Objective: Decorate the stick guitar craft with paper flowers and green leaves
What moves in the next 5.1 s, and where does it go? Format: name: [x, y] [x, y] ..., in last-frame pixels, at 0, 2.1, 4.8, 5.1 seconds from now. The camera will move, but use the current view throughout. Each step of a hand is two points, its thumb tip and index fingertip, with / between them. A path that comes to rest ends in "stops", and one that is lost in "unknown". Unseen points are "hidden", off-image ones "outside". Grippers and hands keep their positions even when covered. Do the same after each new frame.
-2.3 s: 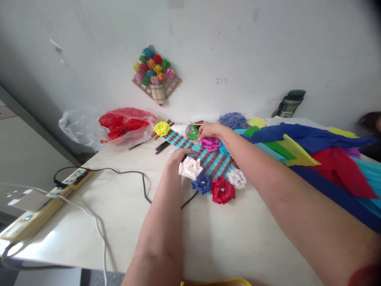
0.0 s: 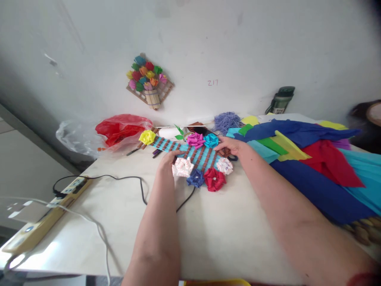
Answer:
striped stick guitar craft with paper flowers and leaves: [196, 155] [196, 149] [196, 132] [194, 131]
left hand: [185, 153]/[183, 150] [168, 140]/[178, 141] [178, 146]/[180, 142] [181, 149]/[177, 145]
right hand: [213, 151]/[216, 146] [212, 149]/[220, 146] [212, 135]/[216, 139] [211, 137]/[215, 140]

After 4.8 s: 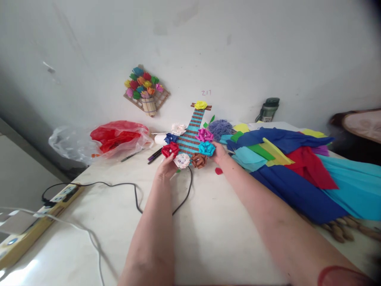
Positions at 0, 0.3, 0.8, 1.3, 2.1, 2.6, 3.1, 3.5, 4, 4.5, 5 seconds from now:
left hand: [173, 152]/[175, 149] [176, 155]/[172, 151] [175, 152]/[172, 151] [173, 152]/[171, 151] [183, 158]/[182, 152] [177, 155]/[176, 154] unknown
right hand: [205, 142]/[209, 146] [204, 144]/[209, 147] [202, 144]/[205, 147] [202, 147]/[203, 147] [201, 145]/[202, 144] [198, 150]/[198, 144] [197, 152]/[196, 147] [199, 151]/[199, 146] stops

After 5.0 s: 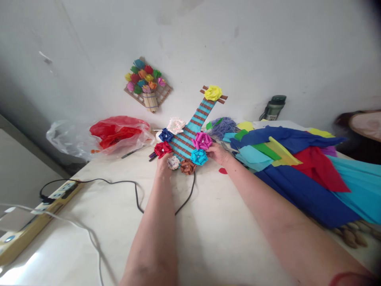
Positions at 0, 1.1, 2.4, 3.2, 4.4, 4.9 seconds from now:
striped stick guitar craft with paper flowers and leaves: [188, 138] [188, 139] [190, 141] [190, 140] [197, 144] [193, 142]
right hand: [205, 151]/[203, 145] [211, 132]/[211, 136] [209, 135]/[212, 136] [208, 135]/[211, 138] unknown

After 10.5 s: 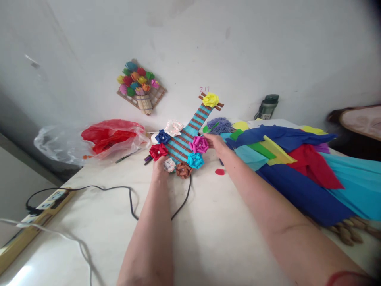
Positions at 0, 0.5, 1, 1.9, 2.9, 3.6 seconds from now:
left hand: [168, 156]/[164, 154] [170, 157]/[167, 155] [172, 156]/[169, 154] [162, 148]/[167, 149] [164, 160]/[167, 151] [164, 158]/[163, 150]
right hand: [203, 134]/[202, 138] [204, 136]/[204, 139] [205, 135]/[205, 138] [202, 142]/[203, 143] unknown

